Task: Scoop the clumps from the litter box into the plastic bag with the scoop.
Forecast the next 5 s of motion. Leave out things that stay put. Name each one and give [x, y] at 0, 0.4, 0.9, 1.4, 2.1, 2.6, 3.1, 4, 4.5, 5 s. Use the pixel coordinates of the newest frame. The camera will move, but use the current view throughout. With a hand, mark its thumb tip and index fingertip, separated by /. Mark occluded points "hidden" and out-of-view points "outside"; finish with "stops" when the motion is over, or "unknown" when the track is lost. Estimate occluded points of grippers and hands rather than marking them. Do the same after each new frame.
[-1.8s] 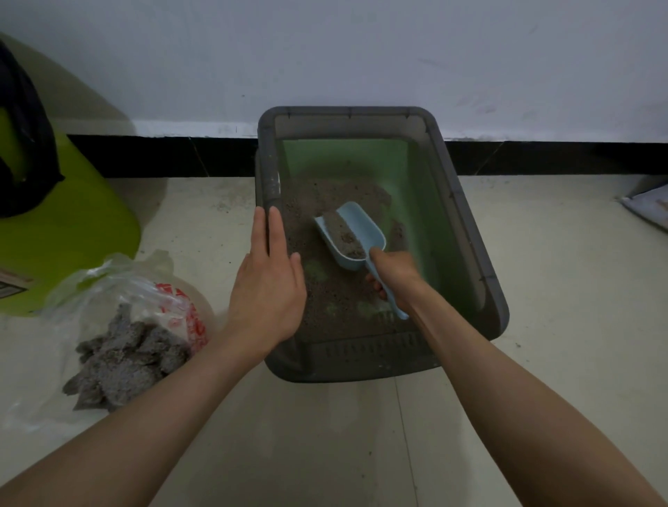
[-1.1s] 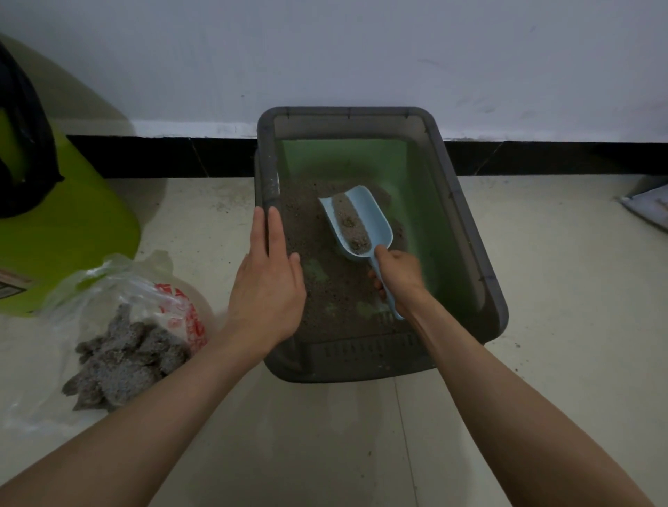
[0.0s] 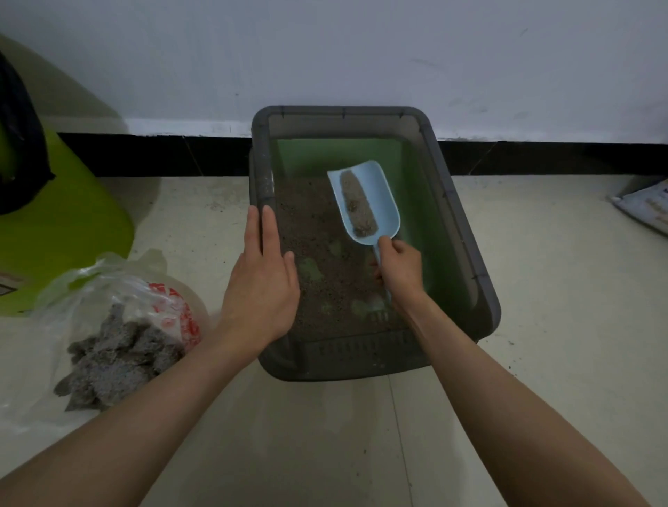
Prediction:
light blue litter scoop: [369, 217] [363, 204] [362, 192] [124, 386] [97, 331] [366, 207] [422, 278] [341, 297] [354, 301] [362, 269]
clear plastic bag of litter clumps: [117, 345] [117, 345] [117, 345] [117, 345] [116, 367] [117, 350] stops
left hand: [291, 246]/[263, 201] [290, 245]/[262, 200] [277, 250]/[262, 208] [23, 416]/outside outside/[4, 401] [206, 305]/[209, 272] [291, 249]/[261, 195] stops
right hand: [381, 239]/[373, 250] [376, 233]/[367, 245] [376, 216]/[361, 240] [154, 375]/[164, 421] [134, 317]/[163, 343] [400, 224]/[407, 264] [418, 252]/[424, 252] [342, 277]/[364, 286] [355, 276]/[379, 290] [361, 252]/[383, 265]

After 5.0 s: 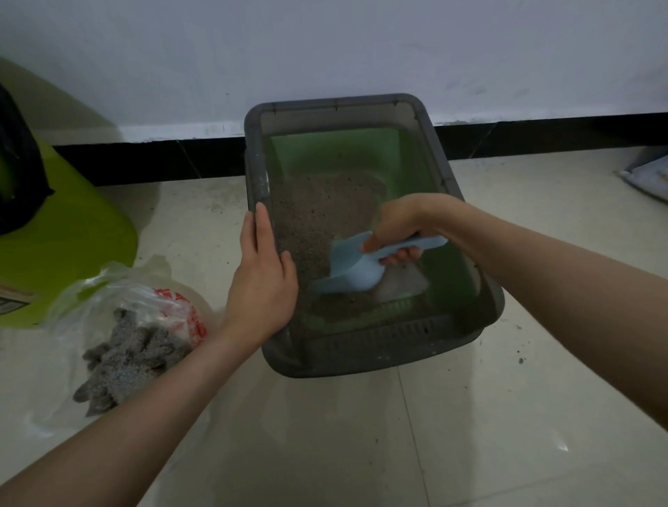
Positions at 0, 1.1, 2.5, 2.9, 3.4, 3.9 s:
light blue litter scoop: [363, 263] [348, 249] [343, 246] [329, 248] [324, 246] [328, 237]
right hand: [361, 247]/[384, 259] [364, 248]/[381, 263] [362, 252]/[367, 259] [348, 254]/[354, 255] [343, 252]/[350, 249] [351, 251]/[349, 256]

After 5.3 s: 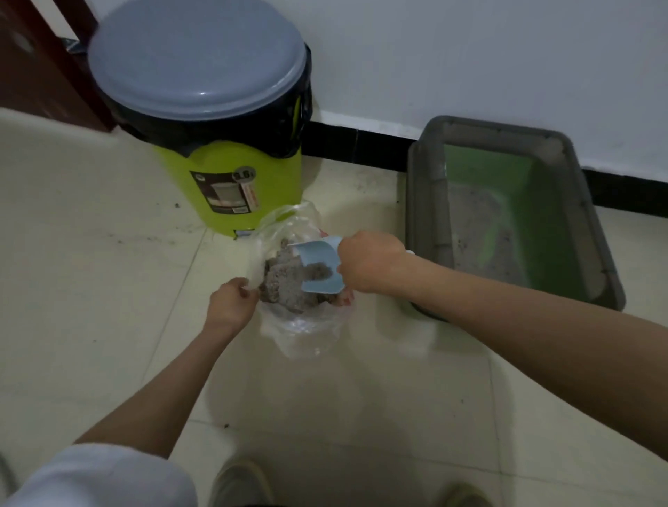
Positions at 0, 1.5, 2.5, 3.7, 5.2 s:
light blue litter scoop: [326, 266] [503, 271] [473, 269] [510, 213] [485, 250]
clear plastic bag of litter clumps: [295, 284] [299, 270] stops
left hand: [254, 288]/[245, 281] [452, 230]/[437, 187] stops
right hand: [340, 266]/[345, 259] [522, 274]/[519, 285] [481, 264]/[487, 274] [511, 221]/[521, 224] [494, 261]/[490, 271]

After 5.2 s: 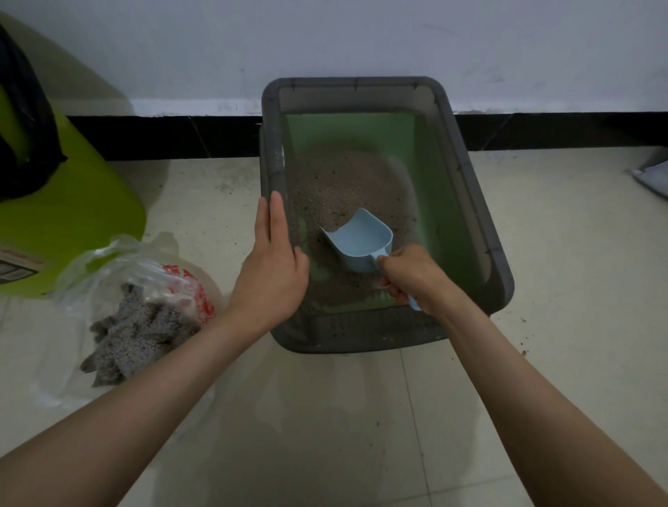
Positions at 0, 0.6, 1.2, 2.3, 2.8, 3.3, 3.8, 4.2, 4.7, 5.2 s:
light blue litter scoop: [365, 247] [369, 246] [359, 234] [344, 189] [408, 155] [222, 277] outside outside [181, 338] [182, 338]
clear plastic bag of litter clumps: [136, 324] [136, 324] [136, 324] [136, 324] [136, 324] [136, 324] [136, 324] [138, 348] [135, 349] [144, 343]
left hand: [300, 241]/[273, 186] [300, 241]/[273, 187] [301, 241]/[274, 186] [302, 239]/[273, 183] [305, 238]/[273, 186] [160, 282]/[155, 246] [59, 394]/[32, 377] [42, 378]/[57, 378] [46, 386]/[54, 387] [65, 354]/[59, 351]
right hand: [377, 259]/[376, 271] [379, 257]/[374, 270] [369, 243]/[368, 249] [349, 207]/[344, 219] [414, 182]/[401, 196] [308, 256]/[304, 297] [135, 350]/[162, 330] [149, 345]/[162, 329] [214, 336]/[233, 333] [231, 362]/[253, 343]

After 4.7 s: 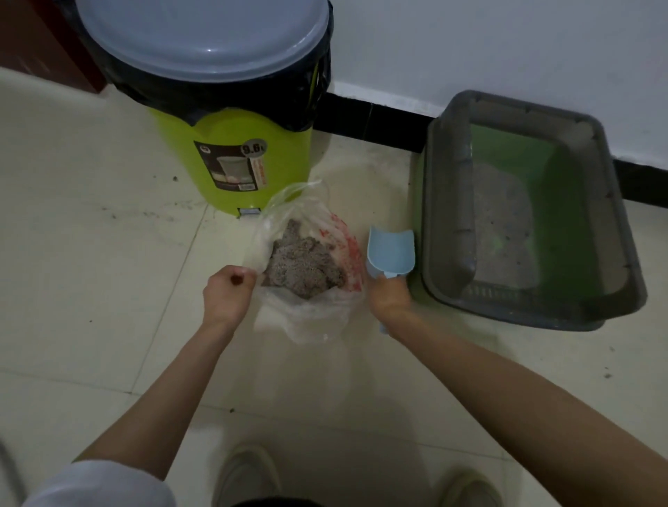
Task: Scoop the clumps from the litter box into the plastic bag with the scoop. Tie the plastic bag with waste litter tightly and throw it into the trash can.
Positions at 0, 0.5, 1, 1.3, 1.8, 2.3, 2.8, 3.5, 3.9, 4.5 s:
clear plastic bag of litter clumps: [305, 267] [307, 266] [294, 275] [289, 280] [292, 278] [301, 226] [295, 245] [301, 256] [303, 260] [301, 293]
left hand: [253, 271]/[254, 274] [267, 253]/[256, 251] [227, 301]/[228, 306] [262, 324]/[249, 330] [237, 224]/[238, 237] [196, 109]/[201, 122] [214, 176]/[205, 171] [265, 210]/[275, 215] [208, 192]/[237, 210] [239, 225]/[255, 217]
right hand: [372, 273]/[377, 278] [377, 297]/[390, 290] [344, 285]/[337, 286] [346, 247]/[341, 264] [348, 270]/[355, 275] [336, 110]/[363, 151] [327, 167]/[329, 163] [333, 204]/[317, 210] [373, 180]/[366, 211] [339, 226]/[332, 223]

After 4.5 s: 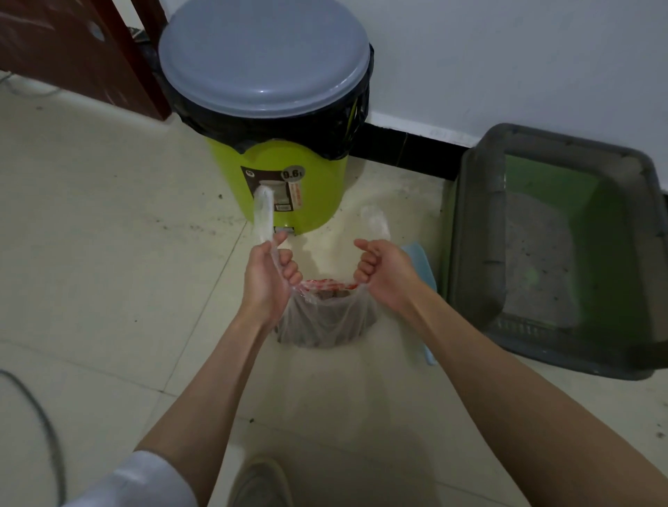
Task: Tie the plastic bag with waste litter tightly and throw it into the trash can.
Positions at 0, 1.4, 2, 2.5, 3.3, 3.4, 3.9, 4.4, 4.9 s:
clear plastic bag of litter clumps: [326, 312] [328, 311] [327, 312] [324, 307] [318, 320] [319, 320] [315, 320] [305, 323] [316, 319]
left hand: [274, 243]/[289, 237] [325, 269]/[319, 278] [310, 277]/[325, 269] [275, 265]/[279, 258] [230, 296]/[226, 286] [235, 289]/[233, 280] [266, 268]/[276, 287] [276, 228]/[282, 248] [301, 298]/[304, 280]
right hand: [367, 249]/[361, 246] [337, 254]/[348, 276] [342, 265]/[335, 258] [367, 240]/[355, 246] [408, 285]/[399, 302] [406, 286]/[383, 307] [361, 280]/[339, 293] [312, 304]/[311, 312] [318, 273]/[320, 306]

